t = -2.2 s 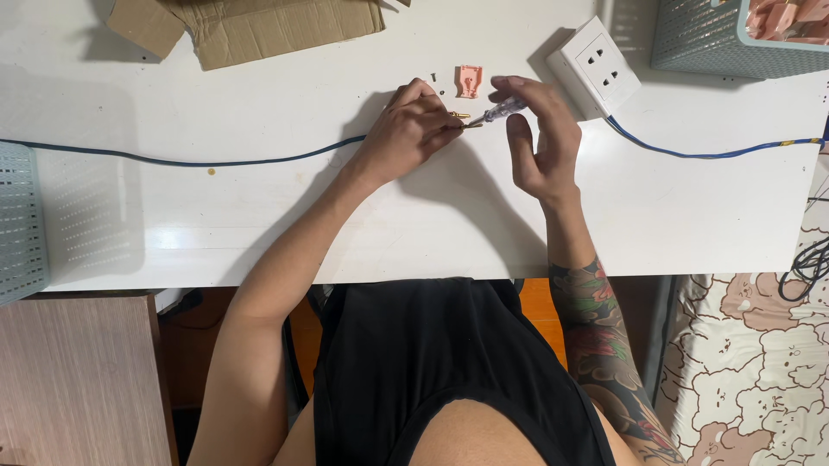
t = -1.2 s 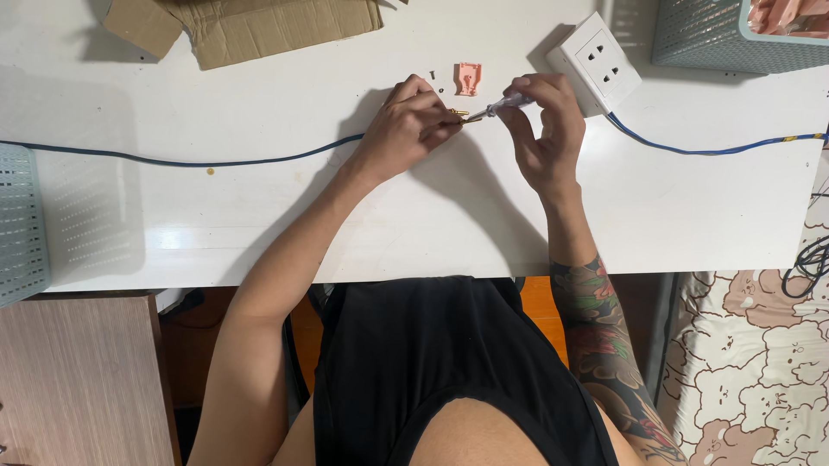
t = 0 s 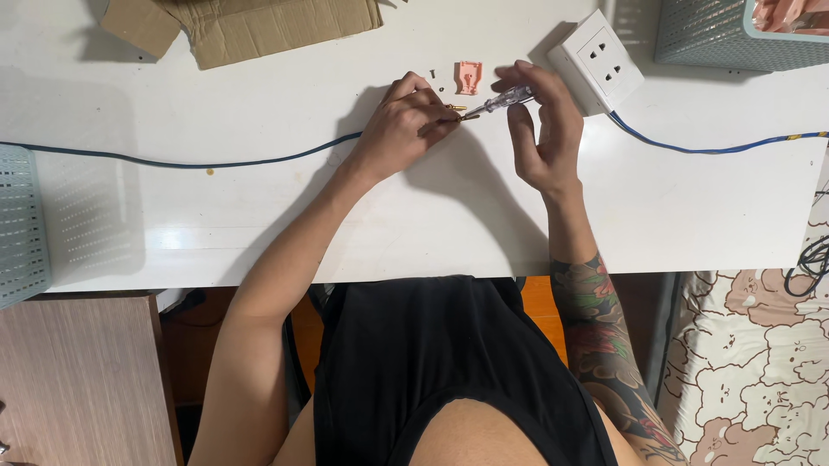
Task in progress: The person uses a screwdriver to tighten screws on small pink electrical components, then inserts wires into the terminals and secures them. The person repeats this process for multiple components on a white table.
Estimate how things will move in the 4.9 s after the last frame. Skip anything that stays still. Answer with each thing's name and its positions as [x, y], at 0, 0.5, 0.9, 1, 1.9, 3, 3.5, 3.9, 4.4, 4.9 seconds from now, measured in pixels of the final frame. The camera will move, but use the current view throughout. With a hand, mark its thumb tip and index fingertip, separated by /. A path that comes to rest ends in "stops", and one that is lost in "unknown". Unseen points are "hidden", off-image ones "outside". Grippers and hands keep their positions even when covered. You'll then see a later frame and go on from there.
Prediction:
clear-handled screwdriver: [496, 102] [497, 104] [494, 106] [492, 103] [496, 104] [499, 108] [509, 104] [542, 82] stops
left hand: [456, 123]/[456, 118] [458, 122]/[462, 115] [456, 122]/[456, 117] [456, 122]/[459, 116] [459, 123]/[459, 117] [460, 125]/[462, 119] [460, 120]/[460, 115] [451, 121]/[459, 105] [441, 123]/[457, 99] [444, 128]/[460, 91]
right hand: [519, 105]/[518, 69] [493, 102]/[514, 85] [495, 102]/[506, 80] [509, 113]/[510, 67] [489, 100]/[502, 77] [502, 99]/[511, 84] [527, 105]/[543, 96] [553, 101]/[555, 91] [471, 124]/[470, 113] [467, 131]/[467, 114]

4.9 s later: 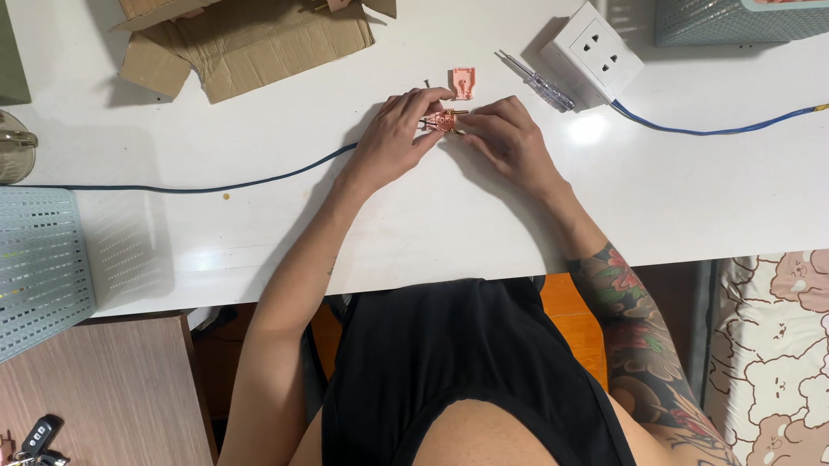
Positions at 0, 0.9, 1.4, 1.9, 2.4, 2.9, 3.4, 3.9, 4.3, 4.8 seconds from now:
left hand: [440, 135]/[451, 98] [444, 135]/[444, 133] [445, 129]/[445, 134] [442, 125]/[443, 129] [438, 123]/[446, 131] [440, 134]/[438, 114] [428, 125]/[423, 129] [420, 114]/[427, 106] [398, 99]/[404, 93] [423, 118]/[421, 106]
right hand: [462, 136]/[461, 119] [463, 129]/[457, 128] [465, 126]/[461, 126] [471, 131]/[458, 125] [470, 125]/[456, 124] [453, 129]/[447, 107] [452, 130]/[450, 116] [447, 137]/[452, 117] [428, 98]/[428, 86] [428, 102]/[434, 79]

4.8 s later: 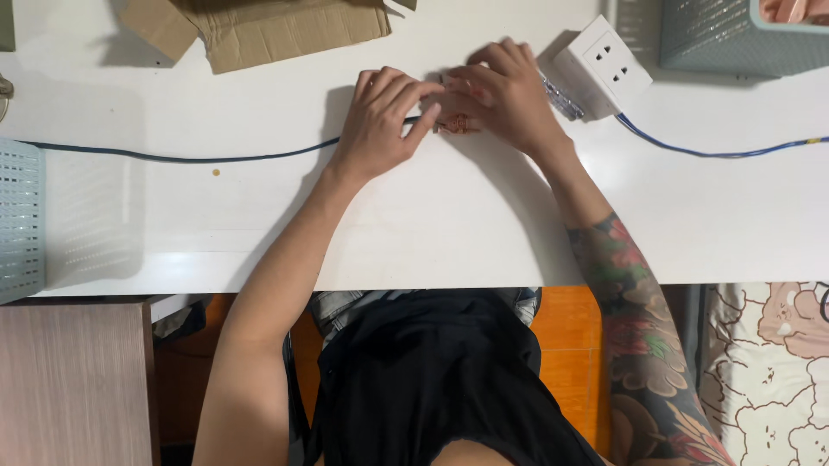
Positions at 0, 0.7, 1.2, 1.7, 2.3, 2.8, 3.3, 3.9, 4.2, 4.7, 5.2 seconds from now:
clear-handled screwdriver: [552, 91] [552, 91] [552, 91] [552, 91] [552, 91] [547, 86] [539, 61] [504, 96] [517, 60] [508, 65] [503, 73]
pink two-pin plug body on a cable: [455, 124] [451, 121] [451, 121] [449, 124] [451, 124] [452, 122] [452, 122] [452, 121] [454, 105] [456, 96] [454, 97]
small pink clamp piece: hidden [459, 122] [460, 122] [460, 123] [460, 125] [460, 123] [461, 124] [459, 123] [461, 105] stops
left hand: [438, 105]/[438, 93] [450, 125]/[442, 109] [450, 124]/[440, 115] [454, 137]/[454, 106] [458, 136]/[456, 106] [464, 126]/[458, 112] [463, 127]/[458, 114] [460, 126]/[450, 114] [458, 106]/[449, 100] stops
right hand: [442, 95]/[450, 73] [459, 130]/[462, 113] [462, 134]/[464, 99] [458, 133]/[461, 118] [516, 74]/[517, 61] [544, 94]/[560, 93] [546, 63]/[544, 55] [514, 98]/[514, 74] [537, 43]/[543, 43] [521, 57]/[534, 56] [507, 68]/[532, 49]

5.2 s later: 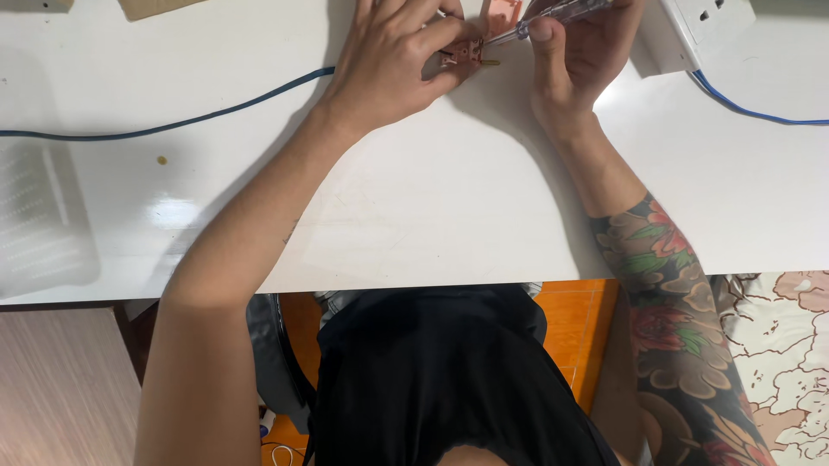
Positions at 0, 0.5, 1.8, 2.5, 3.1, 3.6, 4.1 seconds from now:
clear-handled screwdriver: [536, 23] [529, 29] [488, 33] [488, 48] [507, 47] [529, 48] [525, 35]
right hand: [544, 15]/outside [551, 23]/outside [518, 16]/outside [542, 23]/[519, 5] [518, 4]/[527, 3] [539, 36]/outside [544, 24]/outside

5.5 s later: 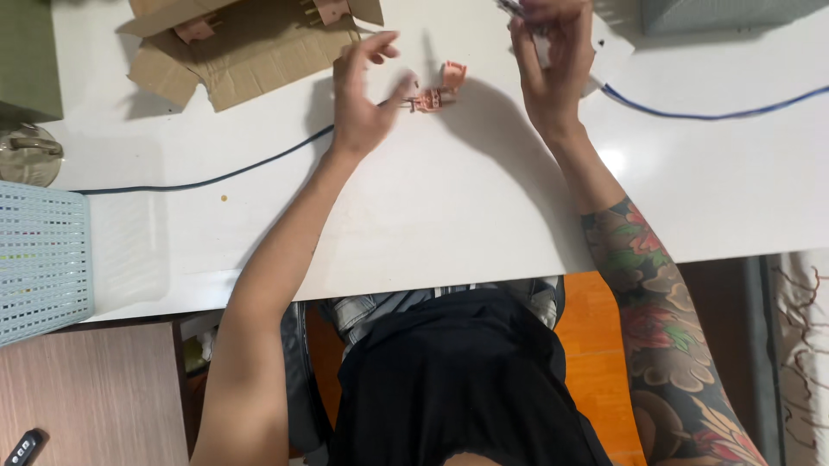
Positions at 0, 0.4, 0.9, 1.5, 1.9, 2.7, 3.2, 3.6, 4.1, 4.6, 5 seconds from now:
clear-handled screwdriver: [516, 10] [499, 41] [479, 33] stops
pink plug cover: [452, 76] [452, 76] [458, 74] [464, 71] [460, 67] [431, 102] [429, 104] [429, 105] [429, 106] [423, 108] [428, 104]
left hand: [413, 74]/[395, 37] [359, 200]/[373, 170] [437, 120]/[422, 92] [430, 113]/[425, 93] [424, 112]/[416, 93] [420, 107]/[406, 104] [420, 108]/[405, 100] [421, 112]/[402, 103] [421, 113]/[408, 102] [422, 109]/[417, 97] [418, 106]/[412, 109]
right hand: [522, 19]/[536, 23] [506, 53]/[499, 36] [481, 100]/[445, 67] [466, 71]/[464, 65] [460, 72]/[461, 59] [438, 110]/[427, 99] [440, 111]/[424, 102] [437, 112]/[422, 98] [440, 113]/[422, 103] [431, 112]/[421, 101] [438, 83]/[435, 80]

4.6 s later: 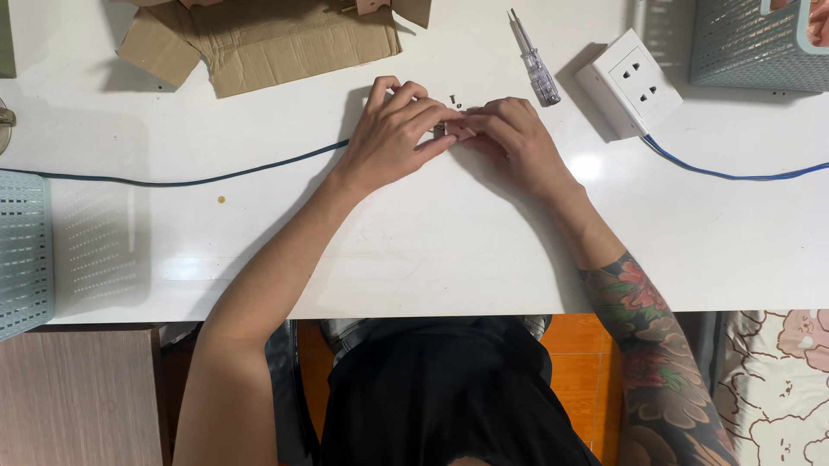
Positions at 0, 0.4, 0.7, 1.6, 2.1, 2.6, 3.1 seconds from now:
pink two-pin plug body on a cable: [457, 131] [463, 127] [462, 128] [463, 129] [463, 127] [464, 127] [458, 100]
pink plug cover: [457, 128] [464, 125] [464, 127] [463, 127] [464, 126] [465, 125] [459, 99]
small metal screw: [453, 98] [453, 98] [453, 98] [453, 98] [453, 98] [454, 99] [471, 81]
left hand: [459, 131]/[456, 118] [455, 127]/[446, 129] [458, 128]/[444, 128] [454, 128]/[444, 127] [457, 124]/[463, 124] [458, 130]/[451, 134] [449, 113]/[447, 106]
right hand: [466, 133]/[459, 122] [474, 100]/[471, 96] [470, 101]/[469, 103] [463, 131]/[472, 121] [479, 89]/[471, 86] [467, 94]/[460, 96] [488, 80]/[480, 82]

